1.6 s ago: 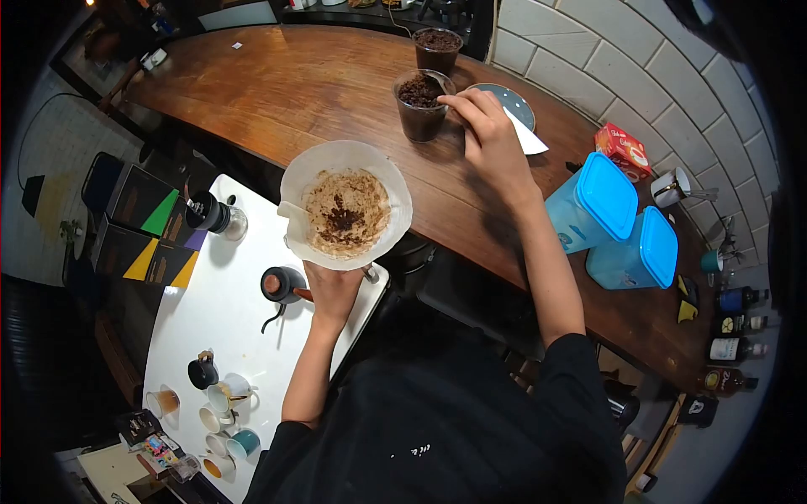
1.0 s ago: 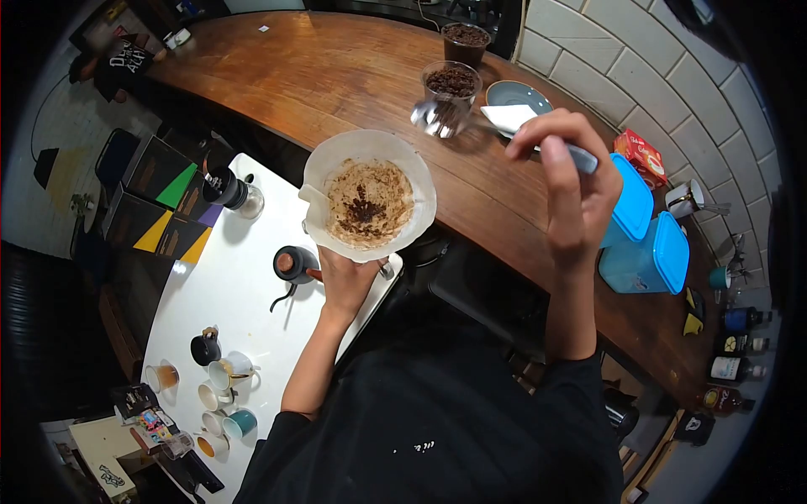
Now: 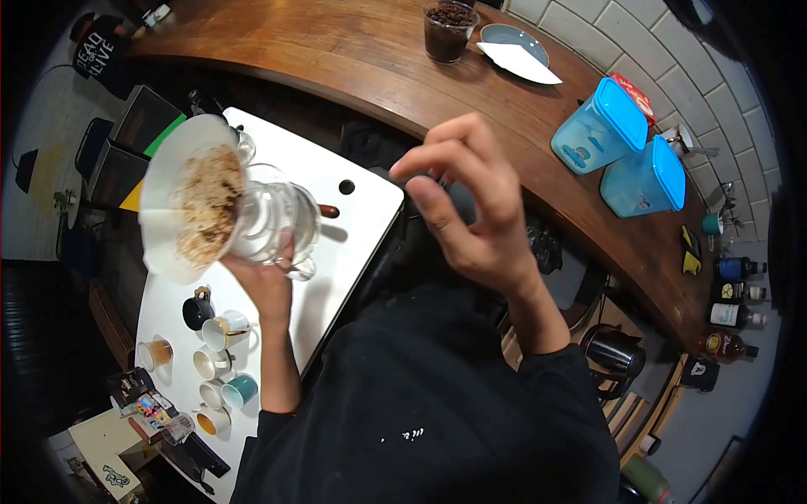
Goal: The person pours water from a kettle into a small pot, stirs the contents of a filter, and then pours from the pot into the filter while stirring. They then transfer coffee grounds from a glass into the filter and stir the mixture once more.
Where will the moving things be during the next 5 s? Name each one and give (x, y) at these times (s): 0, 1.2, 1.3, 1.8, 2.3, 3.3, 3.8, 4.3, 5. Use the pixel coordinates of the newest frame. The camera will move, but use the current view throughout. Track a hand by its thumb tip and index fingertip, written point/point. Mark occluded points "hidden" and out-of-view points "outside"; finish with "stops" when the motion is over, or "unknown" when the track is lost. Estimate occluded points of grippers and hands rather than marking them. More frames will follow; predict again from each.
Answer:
paper-lined coffee dripper on glass server: (224, 207) (206, 250) (207, 250) (217, 241) (218, 247) (197, 252) stops
small metal spoon: hidden (208, 237) (208, 237) (208, 237) (208, 237) (208, 237) (213, 241) (218, 244) (188, 269)
black gooseneck kettle: (315, 210) (288, 203) (286, 204) (292, 200) (292, 199) (294, 197) (249, 150) (213, 154) (191, 171)
left hand: (289, 229)/(218, 215) (242, 259)/(204, 260) (245, 256)/(207, 258) (251, 252)/(212, 252) (254, 253)/(215, 258) (268, 294)/(234, 307) (231, 256)/(223, 237) (226, 252)/(220, 242) (176, 277)/(178, 268)
right hand: (406, 190)/(406, 170) (303, 205)/(319, 221) (303, 204)/(319, 221) (309, 206)/(321, 226) (309, 207)/(321, 226) (312, 204)/(319, 221) (275, 149)/(290, 173) (235, 148)/(256, 171) (211, 171)/(242, 187)

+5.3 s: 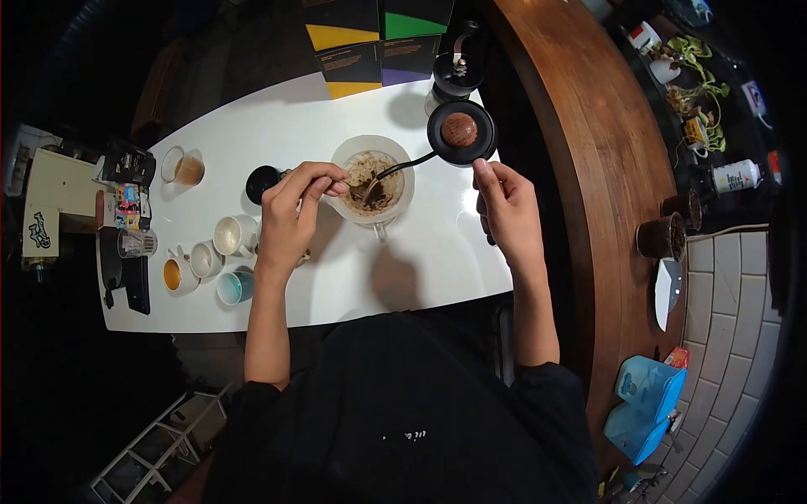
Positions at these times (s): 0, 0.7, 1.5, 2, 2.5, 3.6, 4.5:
small metal spoon: (353, 189) (354, 188) (334, 174) (341, 166) (341, 173) (345, 177) (348, 178)
black gooseneck kettle: (460, 132) (440, 119) (443, 116) (465, 114) (462, 130) (481, 116) (449, 97)
left hand: (325, 176)/(337, 175) (329, 178)/(334, 169) (318, 171)/(325, 161) (325, 168)/(332, 155) (328, 167)/(335, 159) (338, 174)/(347, 163) (326, 170)/(341, 160)
right hand: (473, 159)/(477, 200) (452, 147)/(461, 188) (454, 142)/(458, 169) (472, 141)/(476, 170) (473, 159)/(476, 193) (491, 144)/(494, 176) (460, 122)/(464, 149)

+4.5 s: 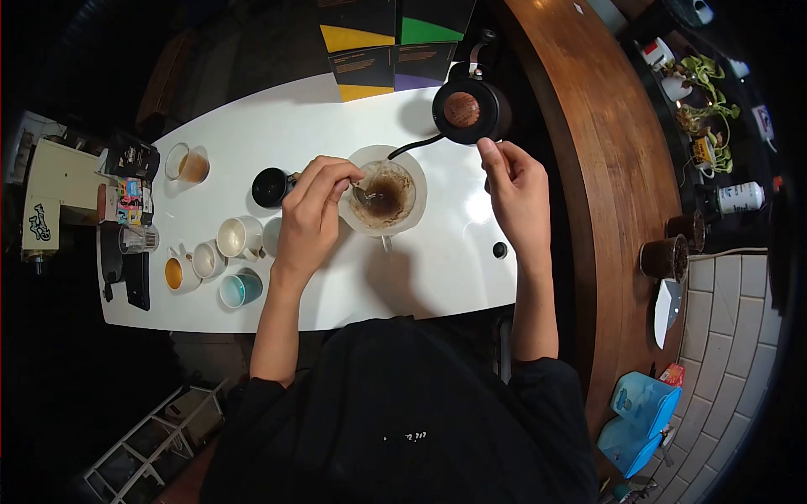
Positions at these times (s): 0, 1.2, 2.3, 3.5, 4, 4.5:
paper-lined coffee dripper on glass server: (385, 193) (385, 193) (385, 193) (385, 193) (368, 203) (378, 193)
small metal spoon: (361, 192) (362, 187) (353, 191) (345, 193) (368, 193) (391, 195)
black gooseneck kettle: (468, 112) (490, 154) (488, 205) (468, 212) stops
left hand: (339, 182)/(355, 173) (361, 186)/(364, 178) (349, 199)/(351, 185) (360, 253)/(335, 226) (392, 242)/(346, 194) (400, 236)/(359, 186)
right hand: (478, 139)/(479, 166) (499, 183)/(492, 218) (506, 222)/(488, 244) (480, 230)/(477, 252) (347, 214)/(332, 193) (385, 200)/(386, 189)

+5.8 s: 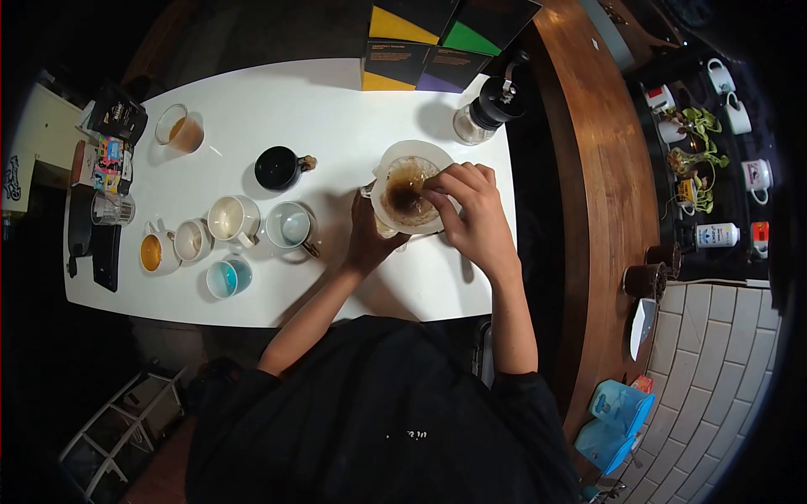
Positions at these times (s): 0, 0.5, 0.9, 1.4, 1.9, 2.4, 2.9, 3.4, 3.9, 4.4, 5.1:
small metal spoon: (417, 193) (419, 192) (417, 194) (415, 186) (403, 185) (400, 202) (424, 202) (404, 206) (408, 204) (422, 193) (411, 189)
right hand: (434, 198)/(429, 192) (435, 196)/(428, 189) (434, 195)/(425, 187) (436, 197)/(428, 188) (425, 211)/(412, 197) (425, 224)/(412, 211) (440, 214)/(439, 207) (425, 220)/(427, 213) (428, 216)/(431, 204) (437, 204)/(435, 195) (429, 202)/(424, 196)

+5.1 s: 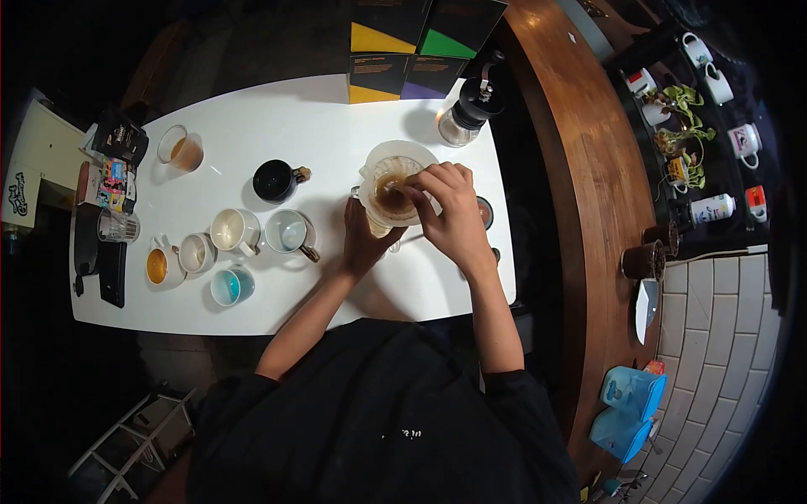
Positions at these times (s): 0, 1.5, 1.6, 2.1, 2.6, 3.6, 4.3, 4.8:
small metal spoon: (397, 188) (400, 183) (400, 186) (404, 184) (423, 188) (433, 184) stops
left hand: (405, 226)/(378, 189) (407, 224)/(378, 185) (407, 224)/(379, 185) (408, 226)/(376, 186) (381, 261)/(359, 231) (354, 324)/(380, 314) (211, 383)/(224, 399) (112, 320)/(98, 314)
right hand: (414, 196)/(408, 190) (416, 185)/(414, 177) (413, 189)/(413, 180) (420, 186)/(423, 181) (435, 179)/(440, 178) (375, 346)/(363, 319) (314, 389)/(302, 377) (136, 366)/(129, 363)

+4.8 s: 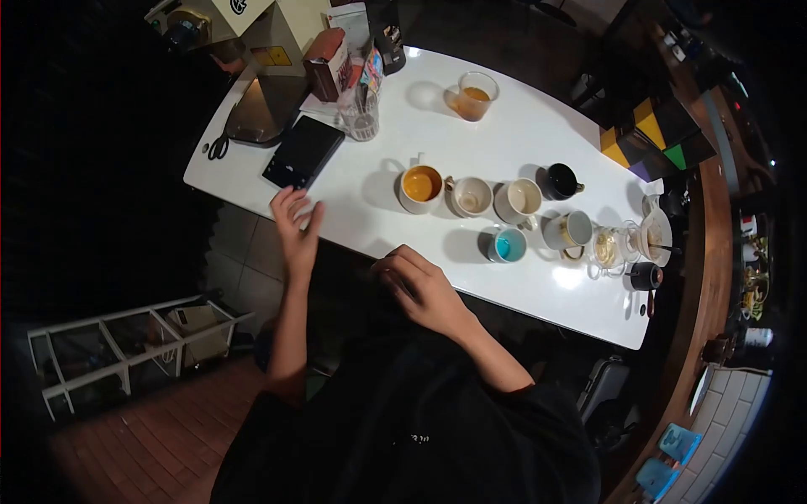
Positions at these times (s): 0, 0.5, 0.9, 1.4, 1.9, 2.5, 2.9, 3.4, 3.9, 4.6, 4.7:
ribbed clear glass of coffee grounds: (359, 118) (359, 108) (353, 125) (502, 218) (634, 279) (647, 281) (644, 270) (643, 262) (639, 250) stops
long metal spoon: hidden (366, 102) (362, 112) (545, 218) (659, 288) (663, 288) (664, 279) (666, 271) (677, 258) (697, 257) (694, 263)
left hand: (320, 205)/(292, 188) (380, 124)/(348, 102) (374, 146)/(342, 110) (515, 246)/(494, 178) (632, 292)/(646, 248) (638, 286)/(659, 256) (636, 284)/(656, 245) (634, 278)/(654, 238) (629, 271)/(649, 228) (627, 266)/(641, 222) (627, 266)/(642, 223)
right hand: (388, 278)/(379, 270) (381, 256)/(375, 251) (405, 226)/(408, 212) (542, 238)/(564, 246) (653, 301)/(666, 295) (658, 295)/(663, 289) (666, 283)/(662, 282) (672, 272)/(666, 274) (691, 261)/(680, 269) (696, 267)/(702, 270) (691, 274)/(700, 275)

